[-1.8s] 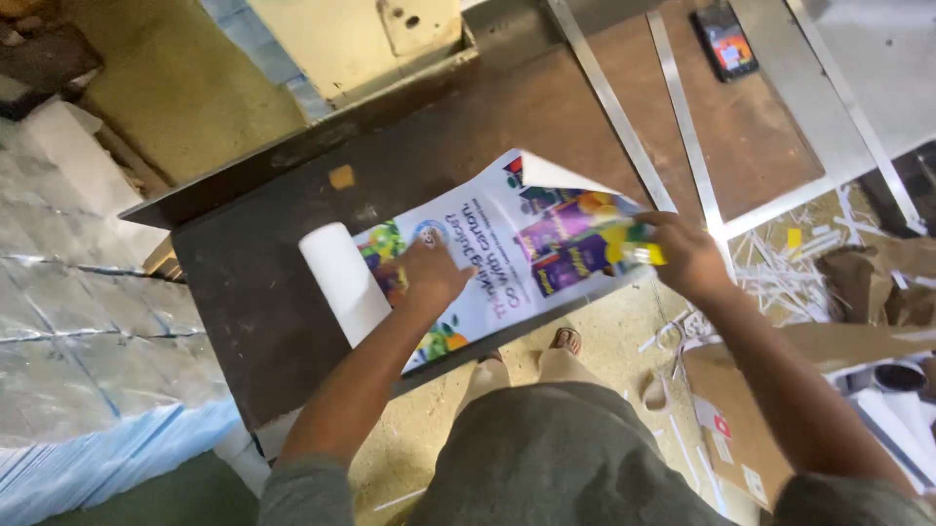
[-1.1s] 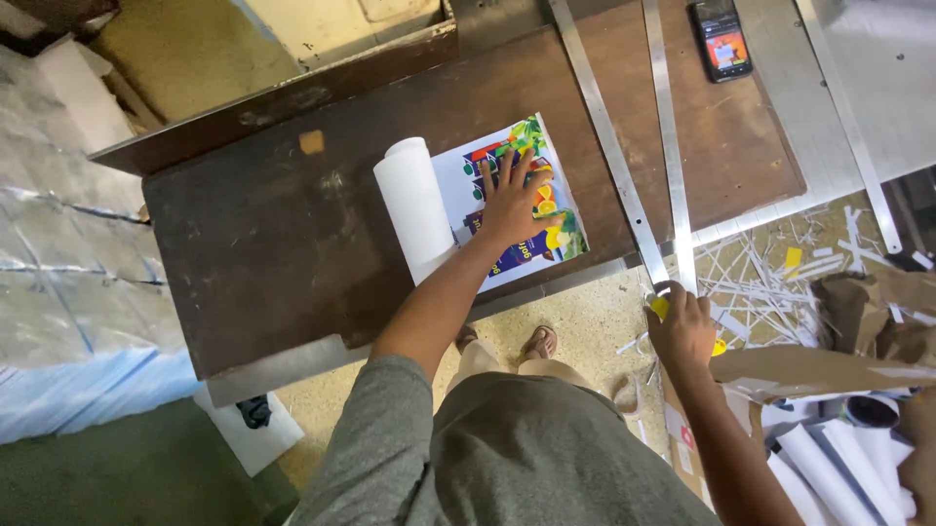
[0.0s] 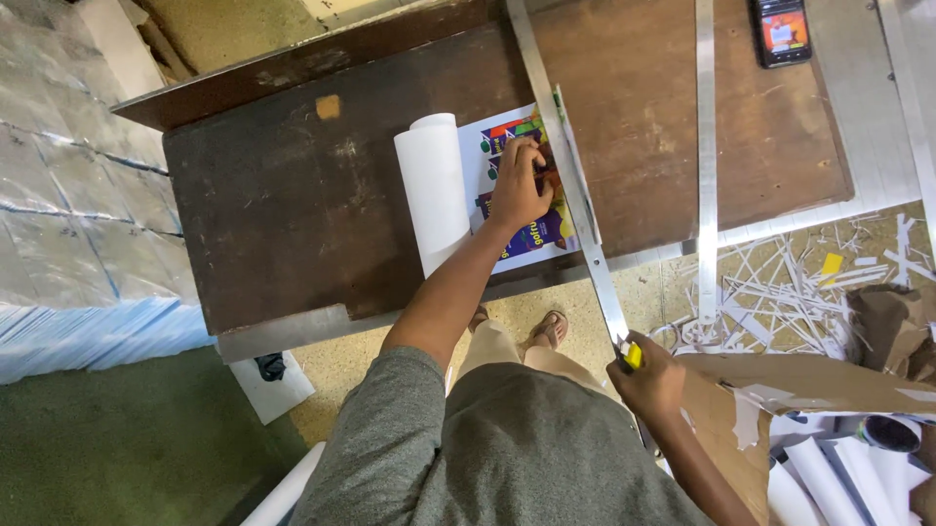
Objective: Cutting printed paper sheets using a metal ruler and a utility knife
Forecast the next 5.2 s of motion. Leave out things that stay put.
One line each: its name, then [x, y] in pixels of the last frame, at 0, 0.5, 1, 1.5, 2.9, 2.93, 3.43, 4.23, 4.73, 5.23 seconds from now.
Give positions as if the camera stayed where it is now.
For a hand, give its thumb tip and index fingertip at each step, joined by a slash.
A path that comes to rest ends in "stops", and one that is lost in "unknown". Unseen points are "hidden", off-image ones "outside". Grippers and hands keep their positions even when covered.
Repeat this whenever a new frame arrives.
long steel ruler: [565, 164] [532, 153] [529, 204] stops
shorter steel ruler: [706, 146] [706, 146] [706, 146] [696, 151] [575, 196] [576, 197] [584, 201] stops
yellow utility knife: [630, 354] [576, 333] [558, 314] [702, 276] [617, 288] [618, 287] [650, 330] [750, 464] [635, 269] [632, 265]
left hand: [544, 183]/[539, 165] [553, 179]/[556, 141] [580, 200]/[575, 129] [592, 199]/[564, 120] [586, 187]/[561, 117] [587, 189]/[561, 117] [580, 199]/[559, 120] [582, 200]/[562, 116] stops
right hand: [620, 364]/[626, 340] [571, 339]/[579, 313] [547, 316]/[560, 292] [695, 280]/[711, 256] [596, 286]/[615, 298] [599, 284]/[617, 297] [799, 391]/[794, 390] [729, 312]/[727, 295] [609, 265]/[611, 268] [605, 260]/[609, 266]

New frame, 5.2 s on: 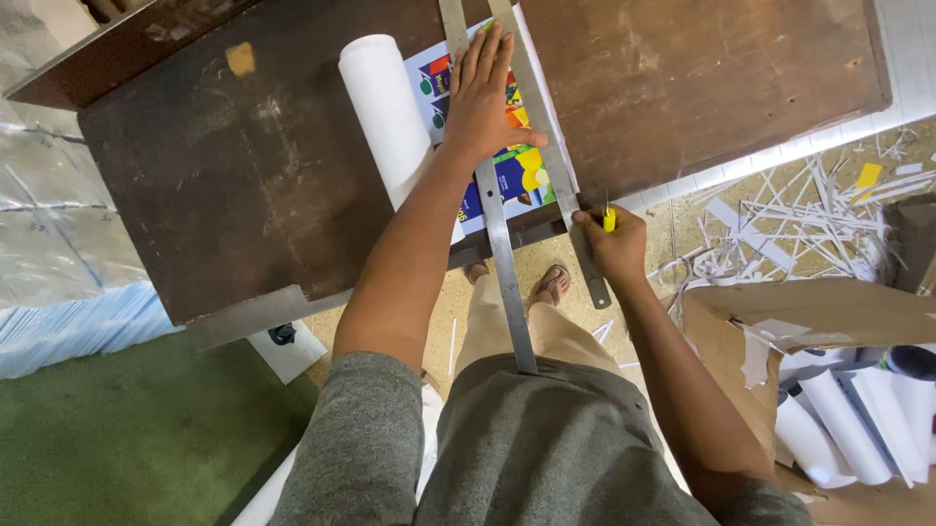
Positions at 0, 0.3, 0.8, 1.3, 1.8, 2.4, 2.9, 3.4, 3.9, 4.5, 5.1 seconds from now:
shorter steel ruler: [547, 139] [545, 139] [546, 139] [546, 141] [547, 140] [539, 117] stops
yellow utility knife: [608, 219] [606, 219] [605, 220] [604, 219] [604, 219] [629, 201] [550, 2] [540, 8] [540, 28] [570, 135] [592, 210]
right hand: [577, 215]/[584, 222] [575, 215]/[580, 222] [573, 215]/[580, 221] [573, 216]/[579, 222] [573, 215]/[578, 219] [601, 203]/[622, 207] [548, 15]/[554, 24] [551, 22]/outside [559, 53]/[546, 24] [580, 153]/[572, 123] [603, 231]/[593, 199]

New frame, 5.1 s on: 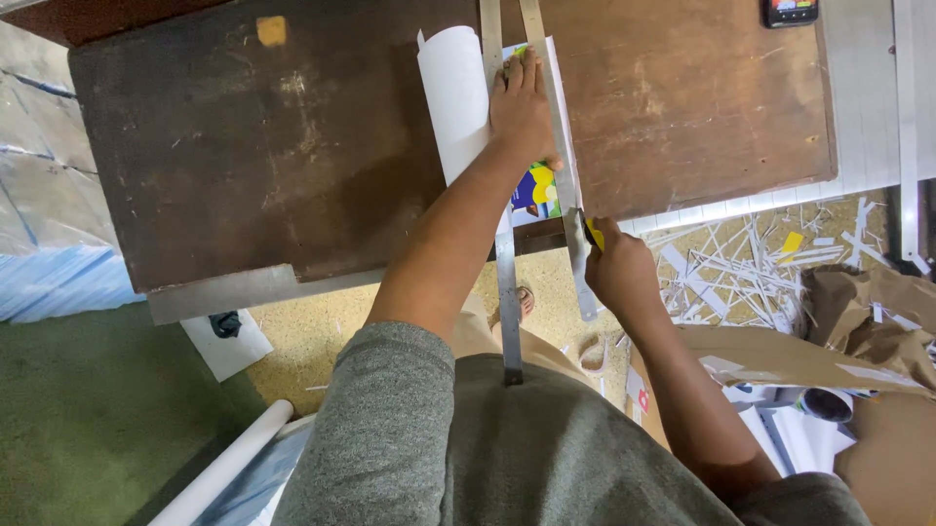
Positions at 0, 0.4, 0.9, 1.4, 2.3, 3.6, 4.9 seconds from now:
roll of printed paper: [456, 105] [456, 105] [456, 105] [456, 105] [456, 105] [303, 117] [256, 135]
shorter steel ruler: [559, 143] [559, 143] [559, 143] [559, 143] [572, 155] [601, 76] [338, 129]
yellow utility knife: [594, 234] [620, 224] [597, 185] [628, 199] [567, 326] [636, 211] [412, 285]
thin white paper strip: [566, 124] [566, 124] [565, 121] [610, 127] hidden hidden hidden
left hand: [556, 170]/[538, 59] [556, 170]/[535, 59] [554, 166]/[538, 60] [557, 175]/[539, 63] [558, 172]/[533, 66] [378, 159]/[385, 111] [365, 170]/[344, 118]
right hand: [602, 254]/[596, 224] [627, 243]/[620, 214] [584, 201]/[600, 190] [611, 214]/[629, 199] [557, 323]/[565, 325] [628, 223]/[640, 219] [398, 275]/[415, 268]

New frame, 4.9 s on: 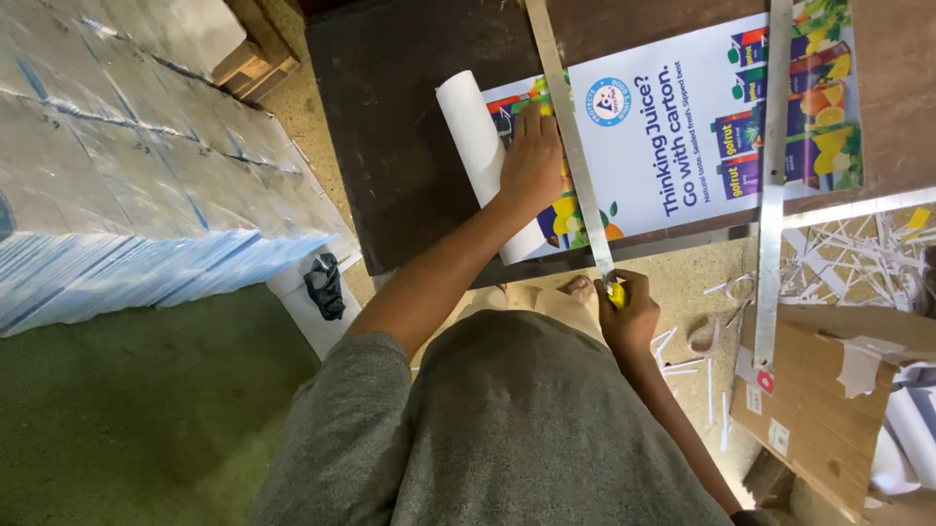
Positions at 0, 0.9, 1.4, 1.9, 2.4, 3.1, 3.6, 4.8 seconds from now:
shorter steel ruler: [573, 146] [581, 169] [580, 166] [578, 165] [578, 164] [581, 169] [580, 170] [574, 146]
yellow utility knife: [616, 292] [623, 253] [621, 250] [617, 256] [617, 254] [618, 253] [617, 253] [645, 235]
left hand: [559, 177]/[550, 127] [571, 159]/[556, 83] [566, 146]/[557, 85] [575, 177]/[555, 79] [573, 176]/[555, 81] [571, 178]/[557, 80] stops
right hand: [599, 282]/[618, 275] [591, 252]/[614, 273] [588, 251]/[607, 265] [587, 257]/[604, 272] [589, 254]/[596, 264] [590, 254]/[596, 260] [588, 254]/[594, 258] [629, 241]/[637, 238]

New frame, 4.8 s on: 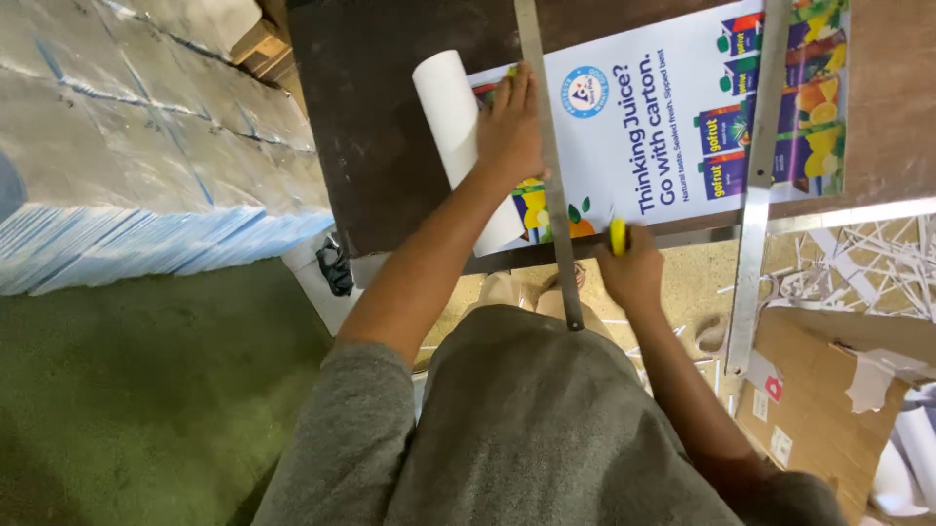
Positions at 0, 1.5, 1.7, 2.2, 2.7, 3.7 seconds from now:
roll of printed paper: [458, 134] [458, 134] [458, 134] [458, 134] [458, 134] [416, 186]
shorter steel ruler: [548, 153] [548, 153] [548, 153] [548, 153] [548, 153] [845, 33]
yellow utility knife: [619, 235] [564, 109] [569, 151] [582, 264] [579, 270] [723, 287]
left hand: [547, 177]/[530, 70] [548, 140]/[537, 72] [547, 167]/[535, 69] [545, 171]/[532, 69] [542, 175]/[526, 71] [414, 196]/[384, 168]
right hand: [602, 241]/[612, 239] [566, 128]/[565, 98] [574, 169]/[570, 135] [587, 283]/[582, 245] [585, 292]/[581, 257] [716, 285]/[744, 274]

